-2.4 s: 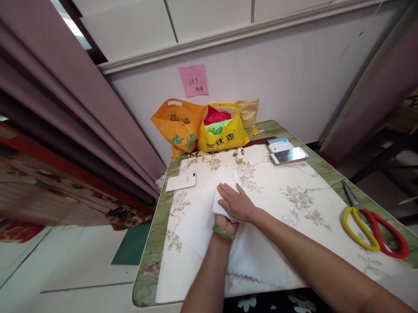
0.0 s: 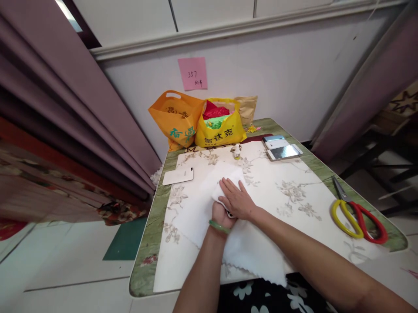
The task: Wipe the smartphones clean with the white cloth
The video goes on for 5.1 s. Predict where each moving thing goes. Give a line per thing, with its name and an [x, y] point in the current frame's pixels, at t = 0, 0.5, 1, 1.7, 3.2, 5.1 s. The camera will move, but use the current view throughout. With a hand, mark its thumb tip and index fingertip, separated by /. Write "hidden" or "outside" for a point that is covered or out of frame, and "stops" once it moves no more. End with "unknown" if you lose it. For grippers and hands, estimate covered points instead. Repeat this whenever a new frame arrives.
white cloth: [238, 233] [237, 236] [237, 228] [237, 227] [244, 231] [238, 211]
white smartphone with black screen: [227, 206] [228, 198] [231, 199] [229, 200] [232, 197] [234, 197]
left hand: [226, 191]/[232, 181] [224, 191]/[233, 186] [226, 188]/[235, 181] [225, 188]/[233, 181] [226, 187]/[238, 184] [239, 187]/[243, 186]
right hand: [221, 197]/[221, 182] [231, 205]/[228, 188] [230, 187]/[230, 174] [228, 195]/[223, 182] [269, 218]/[283, 228] [239, 183]/[235, 171]

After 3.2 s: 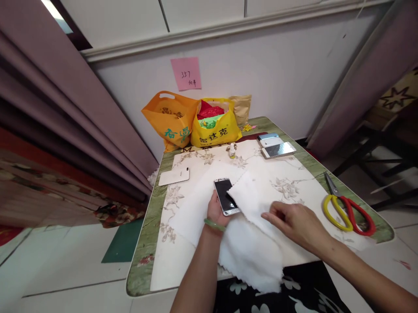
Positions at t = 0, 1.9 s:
white cloth: [238, 230] [232, 210]
left hand: [220, 187]/[232, 183] [232, 187]/[236, 185]
right hand: [261, 216]/[275, 225] [233, 182]/[229, 171]

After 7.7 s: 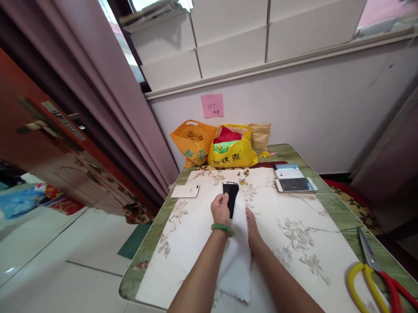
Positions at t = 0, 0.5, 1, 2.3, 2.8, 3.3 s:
white cloth: hidden hidden [231, 242] [220, 236] [225, 246] [232, 258]
white smartphone with black screen: [230, 200] [217, 210] [229, 215] [237, 290] [218, 247] hidden
left hand: [228, 193]/[226, 203] [209, 202]/[210, 204] [226, 208]/[223, 216] [237, 273]/[235, 286] [215, 233]/[219, 232] unknown

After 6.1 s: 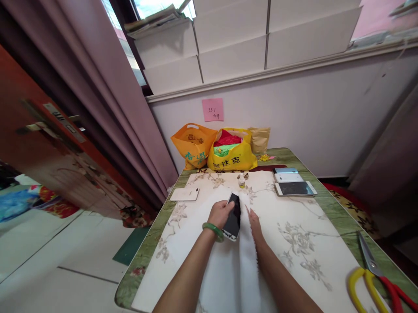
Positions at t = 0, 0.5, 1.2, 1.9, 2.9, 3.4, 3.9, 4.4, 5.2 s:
white cloth: [234, 250] [233, 248] [238, 253] [232, 252] [234, 257] [233, 255] [231, 258] [228, 259] [234, 250]
white smartphone with black screen: [232, 217] [229, 201] [236, 218] [217, 208] [232, 222] [228, 207] [229, 221] [219, 228] [230, 205]
left hand: [237, 203]/[232, 213] [227, 195]/[227, 203] [238, 231]/[234, 233] [224, 209]/[222, 207] [232, 216]/[231, 221] [227, 204]/[225, 209] [232, 216]/[232, 212] [224, 223]/[224, 219] [233, 212]/[231, 209]
right hand: [243, 206]/[238, 206] [235, 209]/[230, 208] [250, 205]/[244, 209] [234, 212]/[229, 210] [243, 205]/[239, 207] [230, 215]/[230, 213] [239, 209]/[238, 210] [240, 208]/[237, 209] [246, 203]/[241, 205]

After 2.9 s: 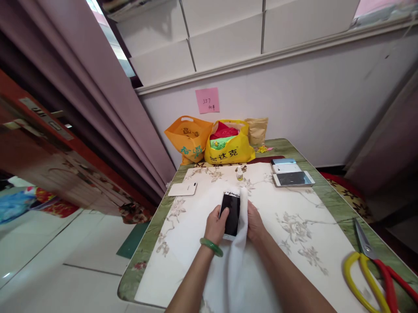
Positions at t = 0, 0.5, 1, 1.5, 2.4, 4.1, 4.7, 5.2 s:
white cloth: [233, 249] [231, 247] [229, 250] [226, 251] [232, 241] [217, 259] [222, 254] [210, 262]
white smartphone with black screen: [229, 215] [225, 201] [226, 214] [217, 221] [227, 198] [213, 209] [216, 219] [214, 211]
left hand: [230, 209]/[229, 214] [224, 197]/[222, 202] [229, 209]/[229, 205] [221, 217]/[221, 213] [230, 205]/[228, 202] [213, 212]/[218, 212] [210, 208]/[224, 205] [210, 214]/[216, 207]
right hand: [240, 198]/[236, 200] [227, 209]/[227, 206] [236, 202]/[235, 203] [238, 201]/[235, 202] [244, 196]/[238, 197] [214, 230]/[205, 216] [227, 221]/[227, 207] [206, 240]/[202, 219]

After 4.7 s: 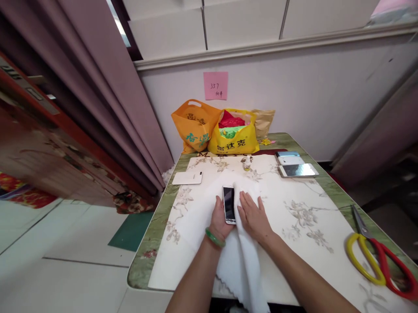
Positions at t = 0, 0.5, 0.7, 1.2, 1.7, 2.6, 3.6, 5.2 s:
white cloth: [236, 238] [229, 245] [233, 236] [244, 234] [244, 236] [229, 238] [228, 242] [231, 240]
left hand: [223, 195]/[236, 192] [222, 201]/[227, 195] [221, 193]/[235, 191] [220, 194]/[233, 193] [221, 194]/[234, 192] [220, 197]/[228, 191] [224, 197]/[232, 197] [224, 197]/[236, 193]
right hand: [240, 208]/[238, 194] [223, 225]/[217, 205] [236, 205]/[234, 192] [290, 214]/[287, 209] [284, 204]/[285, 203] [212, 202]/[216, 189] [222, 218]/[216, 200] [225, 205]/[227, 191]

